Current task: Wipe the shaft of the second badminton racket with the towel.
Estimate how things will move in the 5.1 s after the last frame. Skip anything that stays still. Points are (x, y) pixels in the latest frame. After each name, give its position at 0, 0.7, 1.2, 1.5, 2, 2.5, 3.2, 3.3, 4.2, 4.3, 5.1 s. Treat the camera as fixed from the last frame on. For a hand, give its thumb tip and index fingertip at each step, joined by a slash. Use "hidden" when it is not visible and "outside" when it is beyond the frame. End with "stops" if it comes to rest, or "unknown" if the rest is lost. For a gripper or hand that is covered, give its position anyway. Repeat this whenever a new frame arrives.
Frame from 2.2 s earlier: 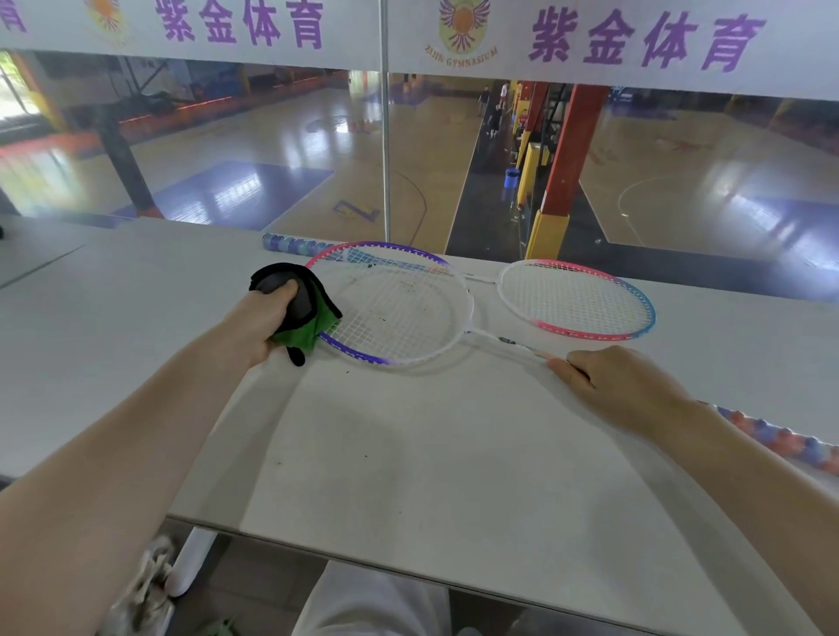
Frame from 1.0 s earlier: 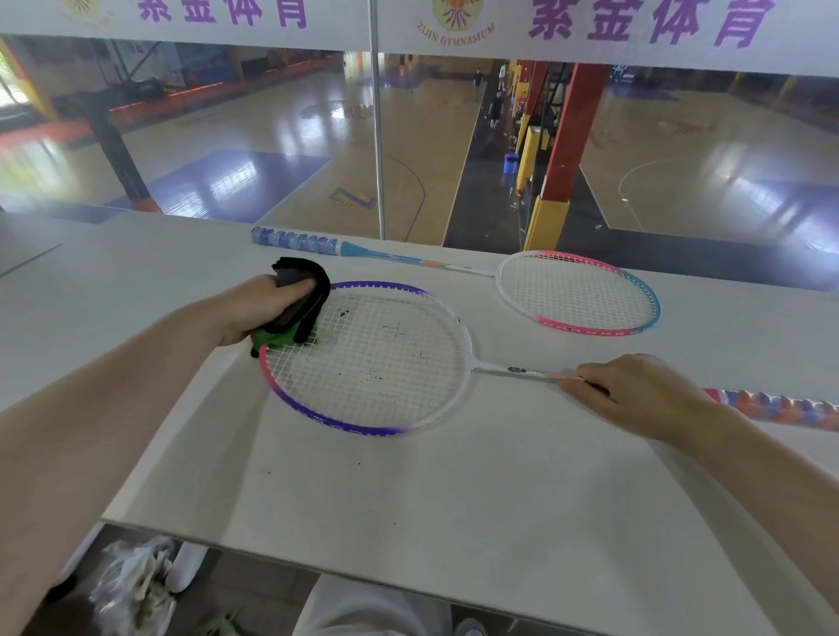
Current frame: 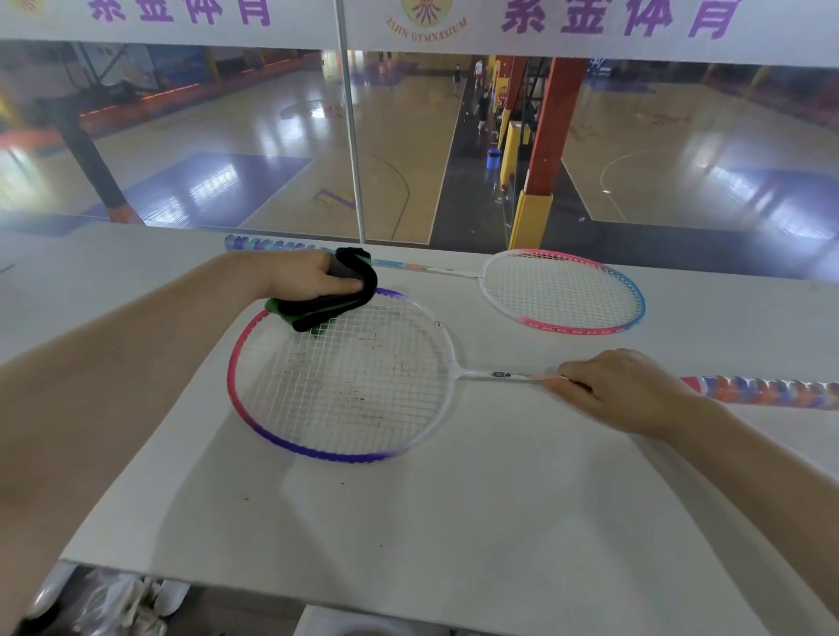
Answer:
pink, purple and white badminton racket: (506, 375) (507, 383) (507, 385) (507, 387) (507, 389) (524, 394) (508, 390) (508, 389) (509, 390) (510, 389) (513, 374)
black and green towel: (330, 294) (263, 298) (304, 309) (349, 307) (405, 323) (454, 382) (440, 361) (438, 357) (305, 335) (294, 336) (216, 372)
left hand: (363, 280)/(348, 300) (284, 276)/(290, 303) (338, 301)/(335, 309) (382, 305)/(373, 314) (437, 322)/(422, 333) (478, 395)/(455, 389) (459, 368)/(443, 368) (456, 363)/(437, 363) (338, 329)/(327, 343) (328, 330)/(319, 343) (254, 344)/(256, 354)

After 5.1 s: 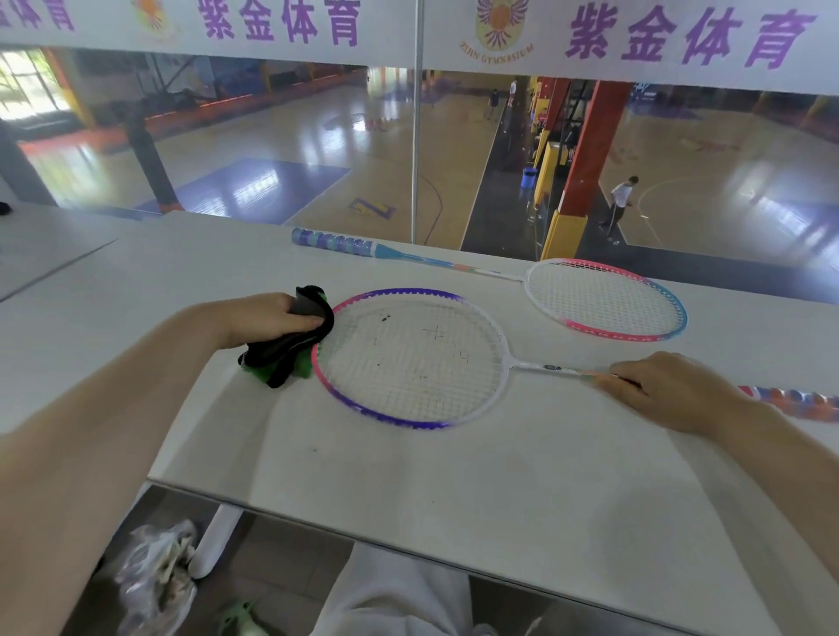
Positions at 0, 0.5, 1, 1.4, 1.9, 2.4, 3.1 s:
pink, purple and white badminton racket: (556, 368) (553, 372) (535, 348) (520, 336) (496, 338) (486, 328) (477, 318)
black and green towel: (288, 344) (307, 337) (355, 348) (390, 350) (435, 341) (455, 333) (446, 323)
left hand: (322, 322)/(322, 332) (317, 307)/(320, 324) (345, 312)/(354, 329) (378, 314)/(387, 322) (418, 303)/(422, 313) (447, 304)/(467, 304) (444, 291)/(458, 292)
right hand: (603, 377)/(619, 396) (599, 384)/(621, 412) (579, 365)/(612, 405) (559, 355)/(591, 400) (526, 354)/(552, 400) (511, 346)/(551, 390) (502, 338)/(550, 382)

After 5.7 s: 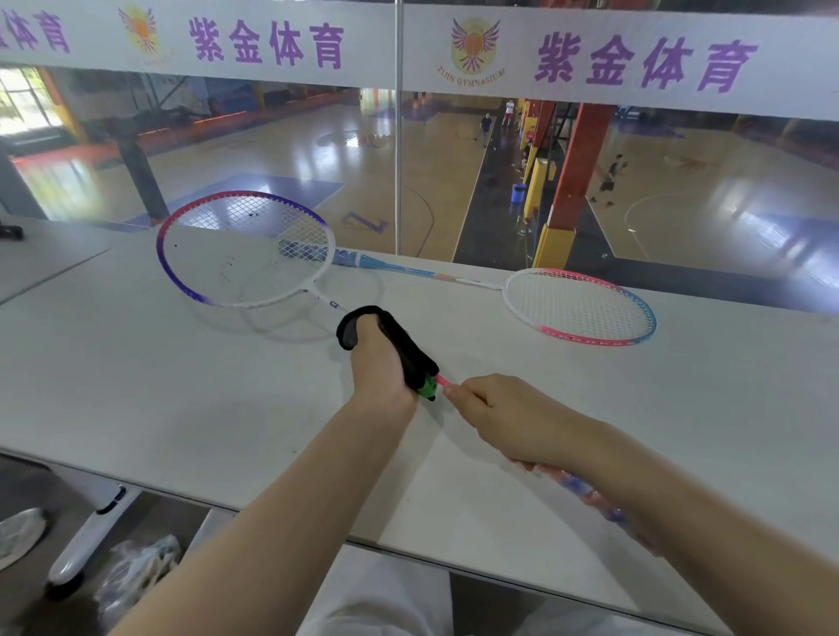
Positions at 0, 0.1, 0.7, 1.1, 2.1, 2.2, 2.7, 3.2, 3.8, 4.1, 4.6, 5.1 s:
pink, purple and white badminton racket: (338, 308) (334, 299) (374, 315) (394, 312) (335, 299) (304, 272) (322, 286) (351, 263) (360, 286) (405, 305) (510, 323) (653, 370)
black and green towel: (396, 346) (391, 341) (339, 307) (342, 300) (332, 309) (349, 313) (414, 359) (441, 369) (421, 416) (439, 464) (448, 489) (451, 434)
left hand: (380, 315)/(396, 327) (378, 308)/(391, 324) (320, 266)/(341, 252) (330, 267)/(354, 257) (320, 274)/(341, 268) (339, 278)/(362, 275) (416, 323)/(435, 320) (457, 342)/(470, 367) (443, 384)/(453, 398) (470, 437)/(481, 451) (487, 482)/(491, 512) (480, 460)/(466, 473)
right hand: (445, 379)/(480, 417) (447, 377)/(482, 415) (483, 376)/(515, 421) (480, 360)/(508, 371) (474, 399)/(502, 415) (465, 394)/(496, 410) (456, 377)/(491, 397) (448, 401)/(457, 382) (487, 374)/(496, 389) (497, 361)/(483, 337) (497, 394)/(483, 402) (513, 426)/(543, 418)

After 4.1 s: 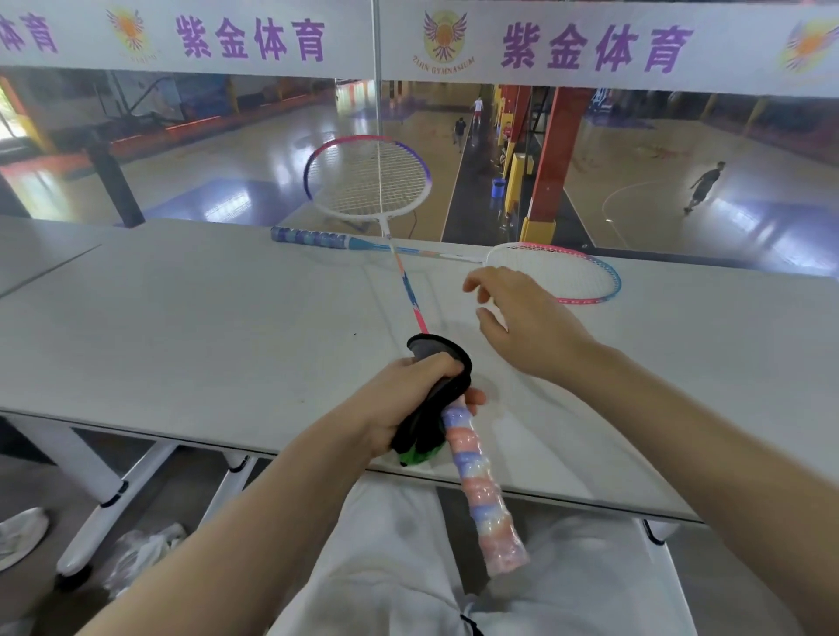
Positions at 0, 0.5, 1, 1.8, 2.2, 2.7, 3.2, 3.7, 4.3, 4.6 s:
pink, purple and white badminton racket: (397, 261) (488, 271) (609, 301) (647, 300) (649, 293) (629, 267) (618, 252) (605, 253) (618, 267) (586, 271)
black and green towel: (434, 397) (442, 414) (443, 371) (444, 321) (411, 308) (370, 266) (352, 292) (350, 297) (406, 311) (433, 316)
left hand: (459, 371)/(469, 385) (476, 405)/(480, 429) (469, 390)/(458, 404) (429, 326)/(416, 321) (394, 317)/(389, 300) (393, 261)/(358, 281) (402, 261)/(374, 311) (398, 290)/(378, 332) (436, 317)/(405, 311) (459, 321)/(434, 316)
right hand: (480, 308)/(466, 288) (481, 335)/(470, 346) (496, 360)/(522, 356) (510, 324)/(539, 333) (515, 311)/(533, 317) (501, 286)/(524, 293) (496, 280)/(514, 283) (492, 276)/(513, 280) (487, 297)/(518, 308) (469, 304)/(501, 310)

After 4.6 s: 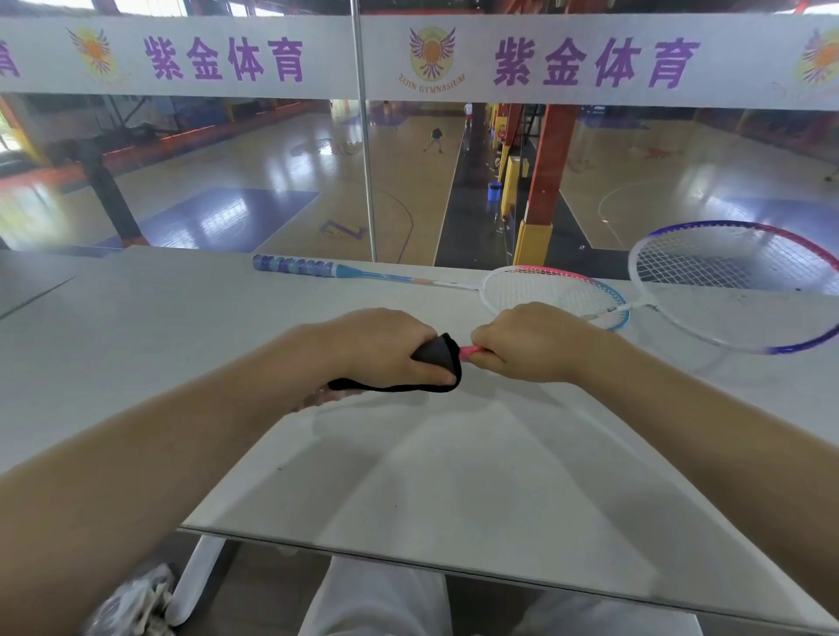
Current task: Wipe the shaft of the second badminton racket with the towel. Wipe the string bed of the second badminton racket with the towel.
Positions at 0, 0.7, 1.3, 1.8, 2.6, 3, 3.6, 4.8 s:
pink, purple and white badminton racket: (593, 316) (533, 304) (549, 327) (559, 354) (493, 363) (497, 368) (497, 378) (529, 393)
black and green towel: (422, 367) (415, 396) (458, 458) (446, 389) (380, 393) (335, 367) (264, 339) (407, 370)
left hand: (451, 374)/(425, 365) (453, 374)/(410, 399) (497, 418)/(463, 453) (459, 381)/(445, 383) (411, 405)/(411, 374) (343, 386)/(327, 373) (270, 309)/(265, 325) (411, 342)/(403, 333)
right hand: (463, 351)/(498, 355) (484, 356)/(470, 348) (528, 371)/(535, 336) (579, 411)/(575, 400) (527, 395)/(542, 407) (522, 397)/(530, 400) (525, 396)/(529, 410) (405, 334)/(408, 305)

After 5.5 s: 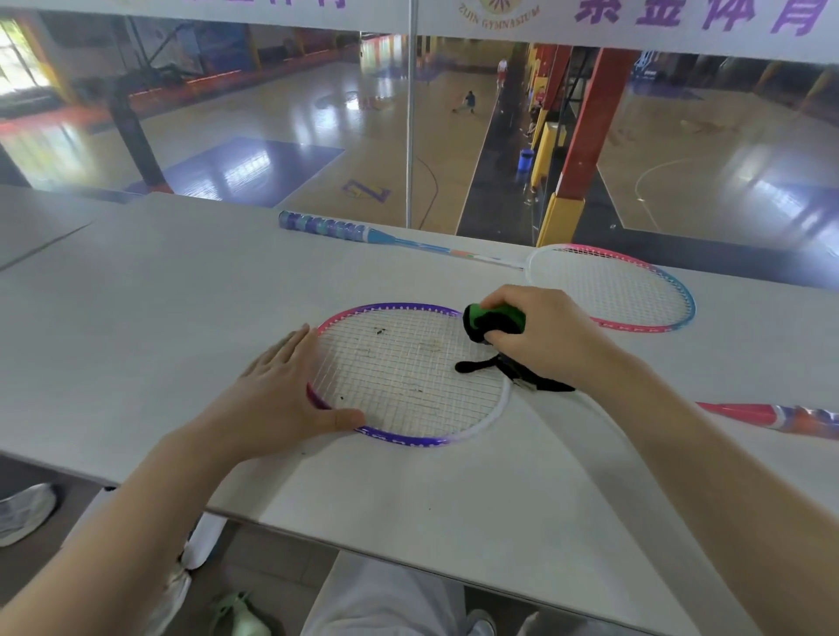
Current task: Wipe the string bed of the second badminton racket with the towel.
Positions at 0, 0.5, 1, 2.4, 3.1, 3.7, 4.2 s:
black and green towel: (498, 341) (482, 346) (475, 352) (452, 414) (449, 334) (433, 383) (427, 345)
right hand: (490, 330)/(478, 311) (471, 352)/(468, 330) (469, 361)/(461, 350) (441, 426)/(425, 420) (439, 324)/(436, 319) (420, 372)/(413, 367) (417, 334)/(411, 332)

